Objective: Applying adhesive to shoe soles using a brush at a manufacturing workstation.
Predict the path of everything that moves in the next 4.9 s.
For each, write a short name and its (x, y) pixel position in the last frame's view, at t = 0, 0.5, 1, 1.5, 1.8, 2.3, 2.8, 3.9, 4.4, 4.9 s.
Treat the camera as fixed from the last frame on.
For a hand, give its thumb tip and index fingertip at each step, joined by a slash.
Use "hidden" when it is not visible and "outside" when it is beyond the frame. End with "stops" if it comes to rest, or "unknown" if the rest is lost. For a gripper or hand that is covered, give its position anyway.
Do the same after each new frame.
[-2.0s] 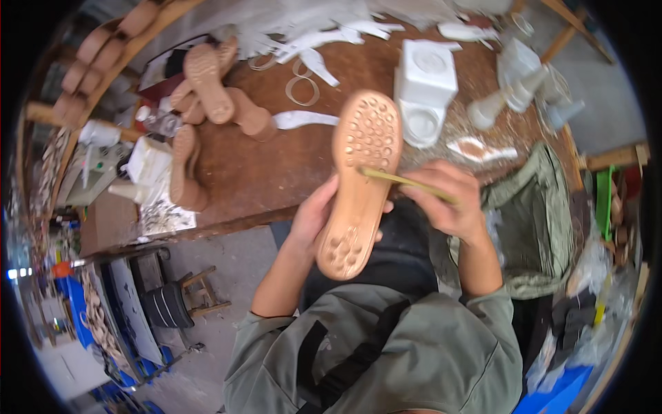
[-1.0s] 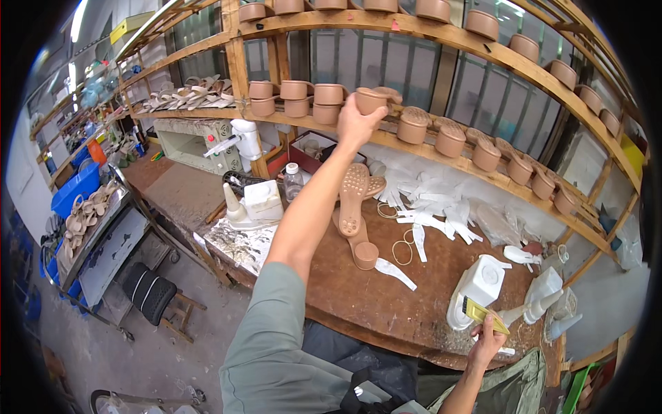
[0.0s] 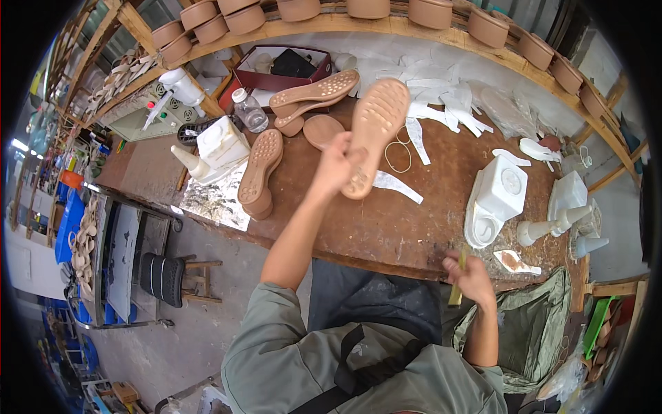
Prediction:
yellow-green glue brush: (458, 277) (483, 277) (479, 271) (479, 259) (480, 270) (453, 281) (460, 307) (506, 242) (495, 246) (494, 244)
tan heeled shoe sole: (372, 135) (398, 133) stops
tan heeled shoe sole: (324, 132) (337, 144) (339, 172) stops
tan heeled shoe sole: (316, 90) (316, 90) (305, 93) (362, 107) (362, 107) (401, 114) (442, 229) (458, 220) (422, 251) (415, 257)
tan heeled shoe sole: (300, 114) (300, 114) (300, 114) (300, 114) (342, 102) (328, 109) stops
left hand: (363, 151)/(359, 139) (370, 178)/(355, 160) (303, 108)/(285, 83) (317, 71)/(313, 65) (334, 114)/(333, 110) (377, 130)/(367, 115) (392, 260)/(389, 235) (426, 260)/(386, 196) (422, 295)/(401, 240) (410, 305)/(420, 259)
right hand: (445, 267)/(448, 256) (488, 253)/(482, 242) (482, 247)/(478, 236) (480, 238)/(476, 228) (484, 247)/(482, 237) (439, 270)/(441, 250) (445, 294)/(449, 274) (508, 242)/(507, 239) (494, 246)/(495, 243) (494, 242)/(492, 241)

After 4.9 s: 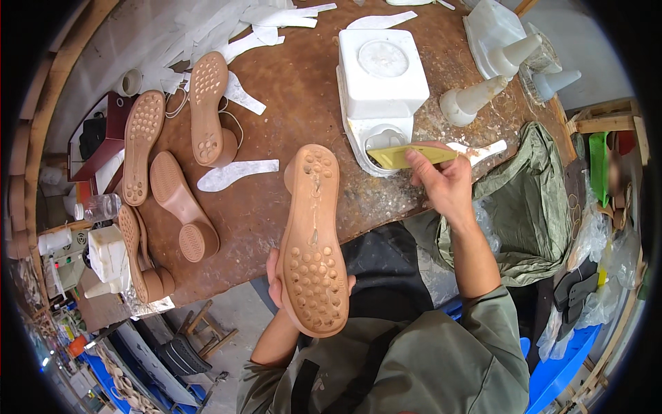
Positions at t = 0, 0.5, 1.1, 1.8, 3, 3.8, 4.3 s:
yellow-green glue brush: (412, 156) (413, 157) (439, 216) (458, 297) (364, 394) (410, 299) (414, 156)
tan heeled shoe sole: (313, 240) (314, 237) (324, 249) (334, 293) hidden (307, 264) (297, 215)
left hand: (351, 284)/(310, 256) (351, 275)/(319, 243) (366, 294)/(320, 300) (361, 355)/(304, 375) unknown
right hand: (410, 155)/(407, 152) (412, 155)/(410, 149) (453, 199)/(443, 195) (481, 298)/(472, 266) (376, 396)/(376, 389) (415, 302)/(413, 285) (413, 157)/(413, 149)

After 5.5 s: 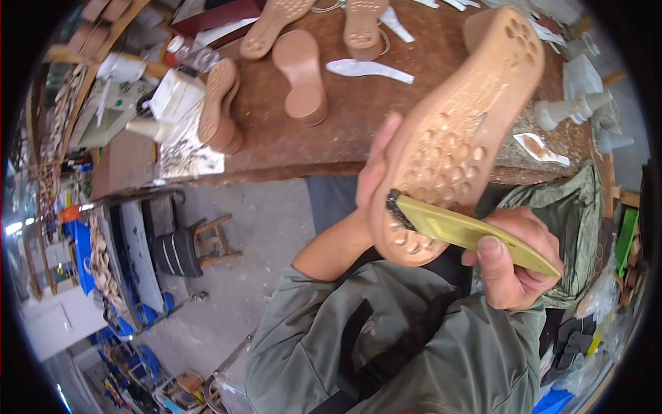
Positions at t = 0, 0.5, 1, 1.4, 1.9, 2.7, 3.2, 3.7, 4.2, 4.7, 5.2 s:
yellow-green glue brush: (471, 233) (459, 281) (467, 303) (478, 304) (497, 292) (493, 168) (480, 215) (483, 259) (553, 236) (493, 226) (544, 135)
tan heeled shoe sole: (455, 137) (461, 191) (468, 237) (467, 253) (472, 249) (441, 184) (438, 197) (444, 204) (441, 199) (441, 217) (417, 201)
left hand: (376, 170)/(401, 106) (429, 278)/(405, 151) (442, 298)/(443, 176) (431, 318)/(474, 195) (433, 310)/(486, 191) (332, 152)/(446, 115) (352, 142)/(466, 122) (366, 149)/(471, 130) (412, 137)/(443, 117) (449, 155)/(455, 120) (383, 181)/(433, 181)
right hand: (476, 239)/(485, 221) (463, 290)/(479, 273) (472, 311)/(484, 296) (485, 311)/(492, 301) (522, 296)/(511, 287) (497, 175)/(507, 155) (483, 231)/(496, 208) (489, 271)/(501, 254) (546, 253)/(541, 231) (480, 227)/(426, 236) (557, 125)/(545, 121)

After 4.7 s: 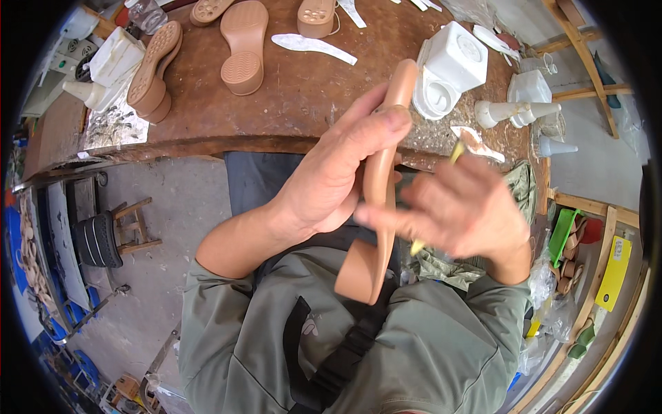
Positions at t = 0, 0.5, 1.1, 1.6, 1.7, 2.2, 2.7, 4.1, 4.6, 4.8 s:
yellow-green glue brush: (438, 197) (487, 127) (452, 116) (456, 119) (470, 131) (485, 131) (471, 208) (429, 304) (443, 296) (448, 286)
tan heeled shoe sole: (381, 184) (348, 177) (362, 124) (366, 123) (379, 119) (425, 132) (427, 139) (409, 182) (411, 212) (404, 221)
left hand: (398, 113)/(402, 91) (313, 153)/(366, 158) (343, 119)/(369, 127) (352, 117)/(371, 124) (364, 115)/(382, 122) (406, 144)/(415, 151) (400, 166)/(412, 148) (391, 141)/(427, 157) (411, 167)/(429, 191) (413, 177)/(425, 202)
right hand: (420, 200)/(364, 203) (502, 118)/(489, 114) (453, 116)/(452, 111) (466, 117)/(460, 115) (474, 123)/(468, 121) (496, 139)/(499, 122) (473, 214)/(482, 199) (432, 303)/(442, 294) (443, 301)/(441, 290) (448, 289)/(439, 280)

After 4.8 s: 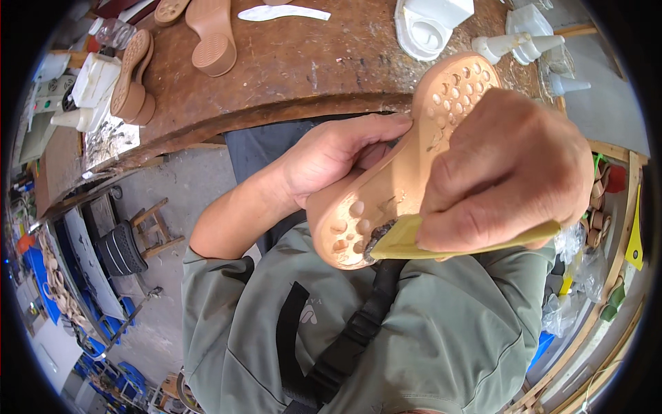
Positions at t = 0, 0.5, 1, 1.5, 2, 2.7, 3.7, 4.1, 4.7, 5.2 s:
yellow-green glue brush: (455, 240) (502, 142) (510, 30) (468, 71) (479, 54) (462, 61) (464, 57) (447, 54) (453, 54) (479, 29)
tan heeled shoe sole: outside outside outside outside outside outside outside (338, 48) (350, 64) (372, 80)
tan heeled shoe sole: (401, 168) (407, 150) (419, 62) (316, 55) hidden hidden hidden hidden hidden hidden
left hand: (401, 114)/(424, 143) (386, 115)/(417, 133) (359, 87)/(402, 76) (310, 110)/(291, 66) unknown
right hand: (455, 245)/(443, 233) (523, 154)/(498, 137) (515, 57)/(506, 38) (477, 71)/(469, 66) (494, 57)/(481, 53) (471, 55)/(463, 47) (466, 54)/(463, 52) (446, 53)/(447, 50) (456, 50)/(450, 52) (487, 29)/(482, 24)

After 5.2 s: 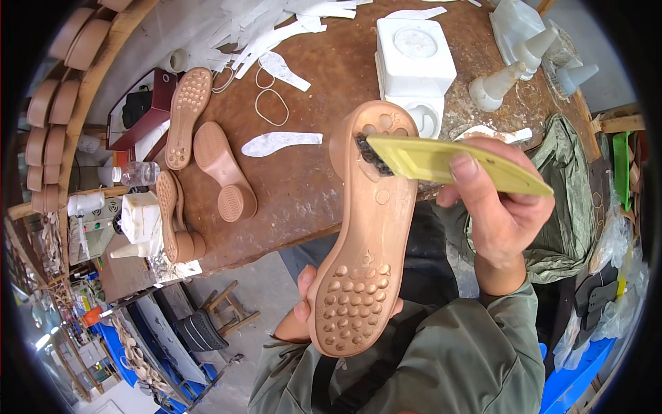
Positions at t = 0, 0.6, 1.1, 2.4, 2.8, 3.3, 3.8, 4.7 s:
yellow-green glue brush: (451, 162) (502, 224) (453, 320) (516, 316) (473, 248) (449, 130) (443, 134) (383, 314)
tan heeled shoe sole: (367, 230) (369, 261) (378, 257) (344, 251) (325, 246) (322, 165) (344, 154) (344, 230)
left hand: (354, 288)/(319, 220) (356, 348)/(316, 265) (368, 362)/(324, 289) (376, 351)/(339, 276) (343, 346)/(274, 251) (355, 213)/(271, 188) (375, 203)/(305, 183) (266, 292)/(296, 233)
right hand: (459, 163)/(456, 144) (517, 225)/(510, 197) (452, 322)/(465, 310) (525, 321)/(523, 297) (458, 219)/(470, 172) (449, 130)/(447, 124) (442, 133)/(441, 130) (389, 321)/(393, 305)

